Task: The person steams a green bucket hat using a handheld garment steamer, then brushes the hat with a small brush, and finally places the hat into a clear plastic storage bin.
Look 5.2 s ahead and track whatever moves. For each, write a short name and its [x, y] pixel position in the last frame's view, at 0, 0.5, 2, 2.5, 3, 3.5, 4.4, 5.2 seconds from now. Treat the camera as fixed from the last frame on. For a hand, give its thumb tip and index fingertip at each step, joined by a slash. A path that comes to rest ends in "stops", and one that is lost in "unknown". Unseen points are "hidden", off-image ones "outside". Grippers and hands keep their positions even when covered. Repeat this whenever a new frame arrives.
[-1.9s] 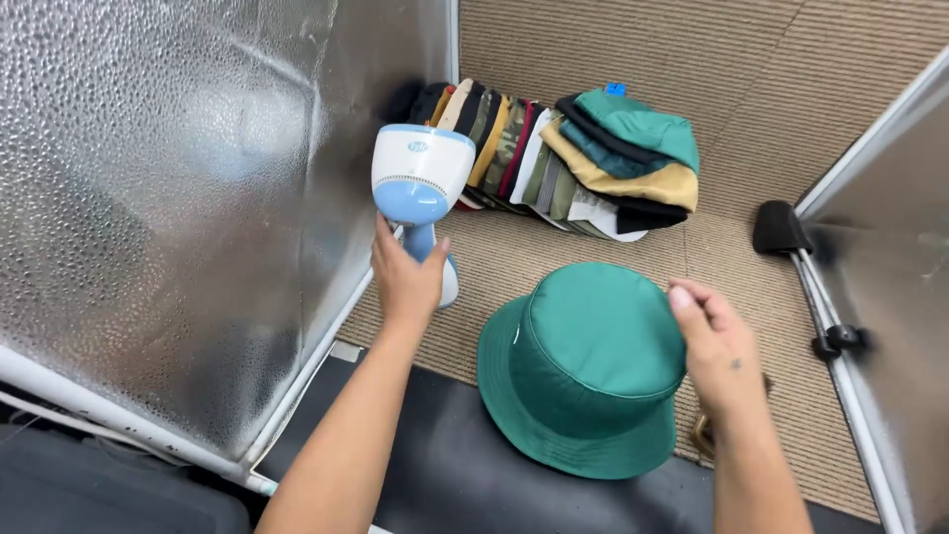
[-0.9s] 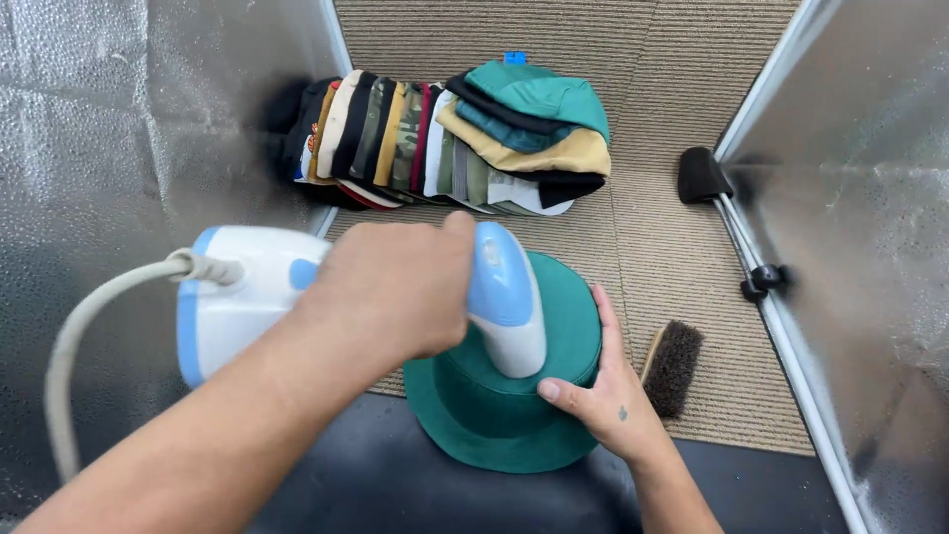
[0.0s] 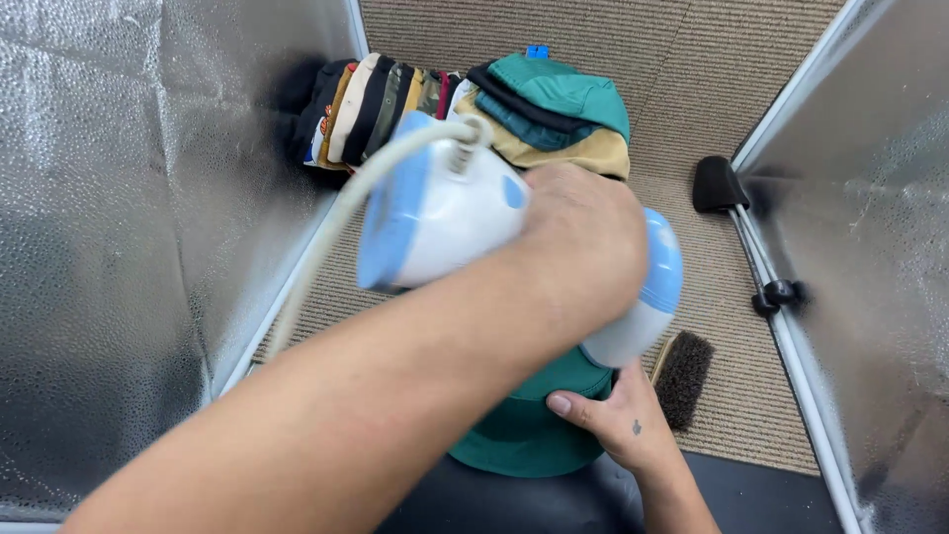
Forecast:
white and blue handheld garment steamer: [512, 237] [345, 259] [444, 258] [373, 284] [448, 266] [365, 275] [339, 278] [336, 209]
green bucket hat with white logo: [534, 389] [514, 361] [517, 383] [514, 366] [521, 397] [512, 368] stops
left hand: [593, 264]/[607, 243] [438, 266]/[448, 239] [529, 268]/[545, 255] [455, 293]/[475, 267] [532, 301]/[557, 281] [456, 278]/[469, 253] [431, 291]/[435, 236] [408, 253]/[410, 223]
right hand: [554, 396]/[588, 315] [552, 397]/[619, 292] [552, 406]/[612, 296] [546, 417]/[617, 292] [545, 411]/[596, 295] [525, 415]/[611, 287] [531, 409]/[610, 288] [543, 406]/[612, 289]

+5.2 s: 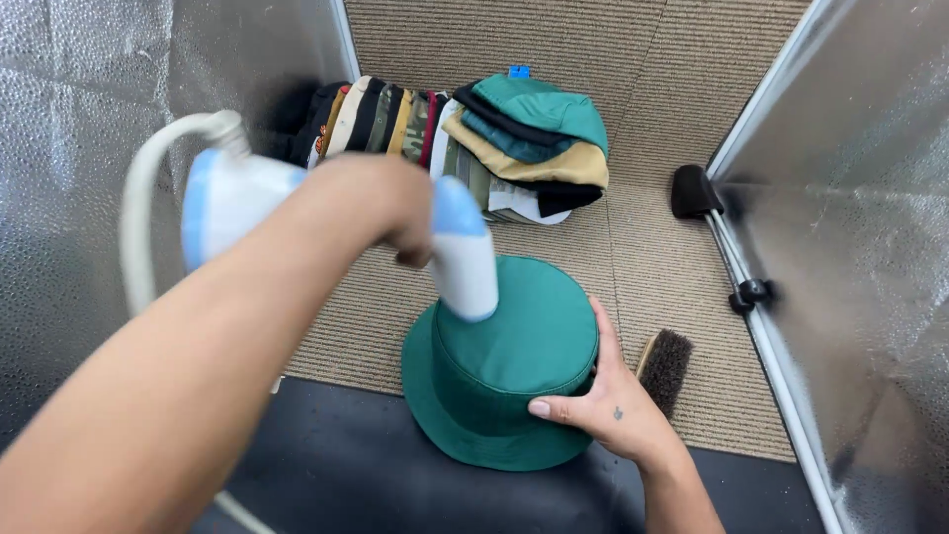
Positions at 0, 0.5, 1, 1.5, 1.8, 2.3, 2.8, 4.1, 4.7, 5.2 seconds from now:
white and blue handheld garment steamer: [334, 223] [476, 232] [316, 375] [423, 497] [416, 459] [419, 476] [427, 485] [394, 472] [394, 470] [376, 414]
green bucket hat with white logo: [504, 362] [515, 368] [509, 362] [520, 345] [524, 343] [523, 343] [522, 344] [526, 355] [521, 355] [514, 355]
left hand: [402, 262]/[403, 234] [539, 251]/[546, 226] [362, 363]/[350, 344] [440, 445]/[436, 441] [425, 387]/[424, 394] [438, 414]/[438, 413] [442, 429]/[439, 428] [427, 421]/[421, 388] [426, 415]/[426, 391] [414, 345]/[410, 364]
right hand: [532, 402]/[595, 292] [537, 399]/[583, 302] [554, 392]/[592, 288] [495, 256]/[532, 254] [499, 257]/[535, 259] [501, 258]/[533, 256] [523, 280]/[515, 234] [494, 285]/[518, 256] stops

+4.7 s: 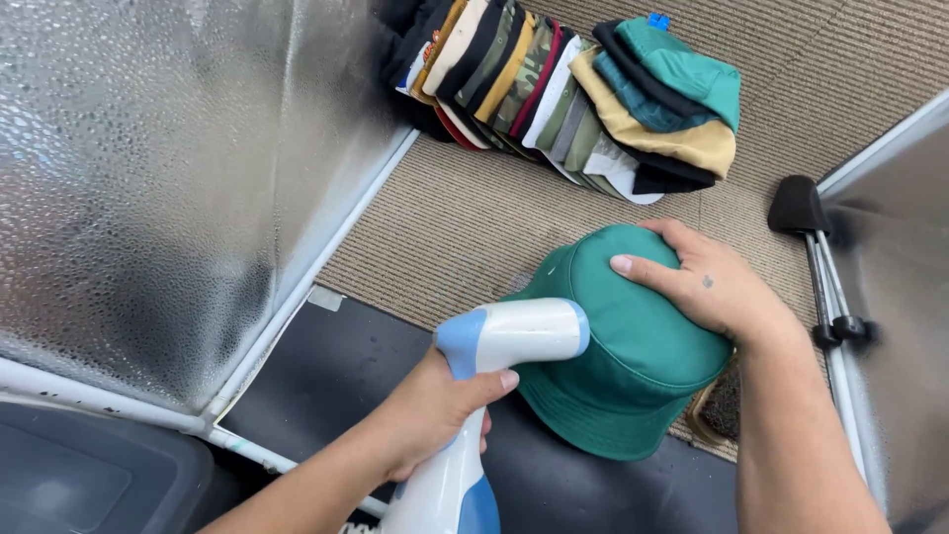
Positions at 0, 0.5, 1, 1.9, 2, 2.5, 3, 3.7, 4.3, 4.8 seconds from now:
white and blue handheld garment steamer: [463, 423] [447, 361] [451, 351] [445, 426] [455, 451] [457, 440] [495, 455] [504, 447] [473, 394] [427, 327]
left hand: [511, 377]/[502, 349] [504, 300]/[488, 318] [506, 296]/[485, 307] [493, 391]/[478, 370] [499, 418]/[478, 393] [496, 403]/[479, 395] [531, 408]/[504, 394] [533, 402]/[517, 389] [508, 348]/[491, 346] [491, 291]/[475, 293]
right hand: [615, 258]/[630, 229] [617, 255]/[629, 228] [611, 257]/[633, 224] [619, 248]/[645, 221] [619, 246]/[646, 219] [634, 230]/[652, 211] [626, 215]/[630, 230] [623, 223]/[623, 234] [622, 222]/[622, 242] [613, 222]/[617, 226]

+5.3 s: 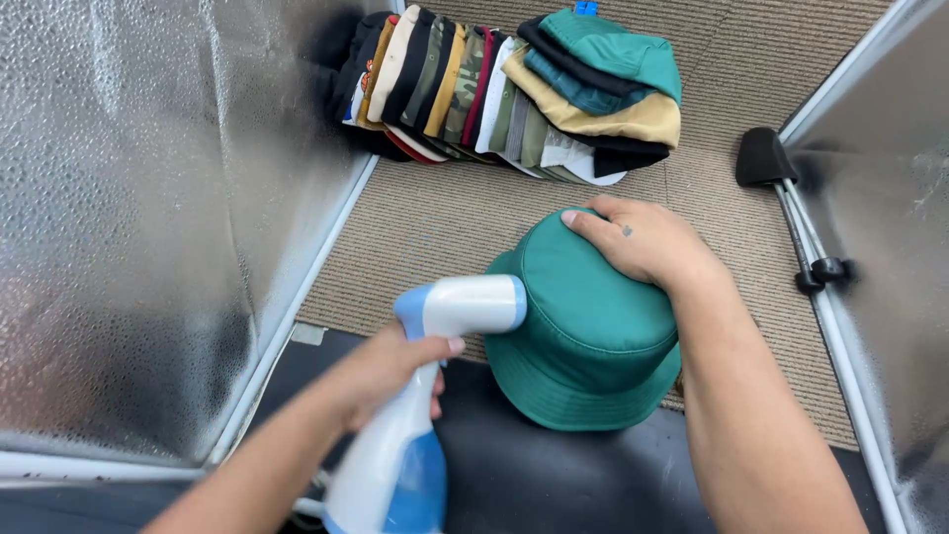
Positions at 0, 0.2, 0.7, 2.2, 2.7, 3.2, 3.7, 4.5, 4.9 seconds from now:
white and blue handheld garment steamer: [415, 400] [462, 430] [423, 346] [555, 493] [477, 481] [458, 469] [476, 451] [444, 396] [443, 372]
left hand: [461, 348]/[447, 348] [489, 387]/[479, 388] [463, 291]/[457, 296] [588, 458]/[549, 454] [499, 444]/[486, 455] [476, 432]/[465, 435] [497, 408]/[487, 408] [476, 333]/[471, 340] [476, 309]/[469, 325]
right hand: [564, 213]/[575, 215] [567, 211]/[575, 222] [568, 209]/[577, 226] [562, 219]/[576, 215] [556, 307]/[554, 210] [562, 302]/[578, 204] [554, 233]/[585, 211] stops

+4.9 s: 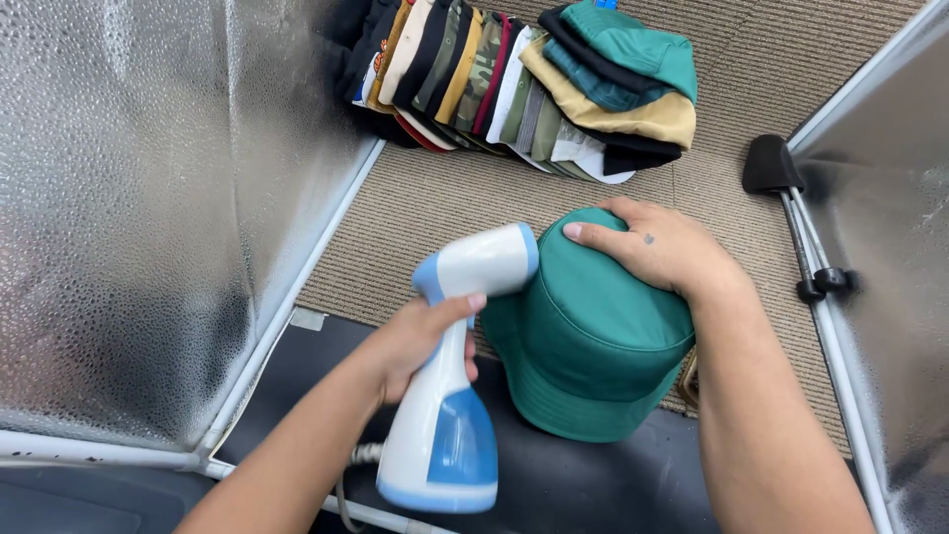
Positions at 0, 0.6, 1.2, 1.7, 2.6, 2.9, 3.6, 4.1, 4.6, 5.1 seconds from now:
white and blue handheld garment steamer: [448, 363] [450, 421] [475, 449] [505, 447] [460, 456] [444, 442] [437, 453] [453, 404] [458, 431] [438, 338]
left hand: [485, 301]/[475, 316] [497, 371]/[477, 373] [510, 415]/[489, 381] [524, 402]/[503, 401] [471, 403]/[467, 418] [463, 392]/[458, 404] [469, 406]/[458, 407] [490, 330]/[471, 346] [510, 374]/[482, 376] [491, 284]/[468, 303]
right hand: [564, 227]/[595, 212] [564, 231]/[593, 213] [568, 225]/[589, 216] [570, 226]/[599, 204] [593, 298]/[582, 199] [572, 280]/[612, 203] [562, 240]/[606, 193] [561, 230]/[612, 224] stops

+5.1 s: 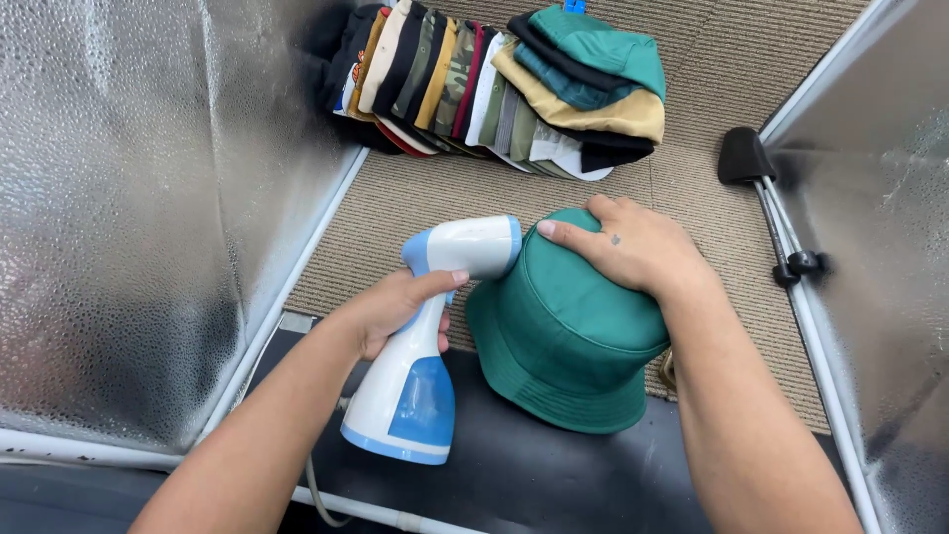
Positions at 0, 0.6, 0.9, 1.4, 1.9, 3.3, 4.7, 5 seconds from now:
white and blue handheld garment steamer: [423, 334] [448, 446] [430, 417] [431, 391] [472, 454] [437, 461] [482, 439] [464, 389]
left hand: [471, 279]/[451, 299] [486, 401]/[472, 386] [475, 375]/[460, 350] [470, 324]/[453, 342] [502, 411]/[477, 383] [447, 422]/[437, 430] [507, 405]/[490, 388] [476, 323]/[468, 330]
right hand: [537, 220]/[582, 220] [542, 223]/[593, 248] [544, 221]/[589, 250] [541, 224]/[583, 218] [545, 222]/[596, 250] [549, 300]/[585, 213] [550, 215]/[582, 200] [551, 213]/[581, 198]

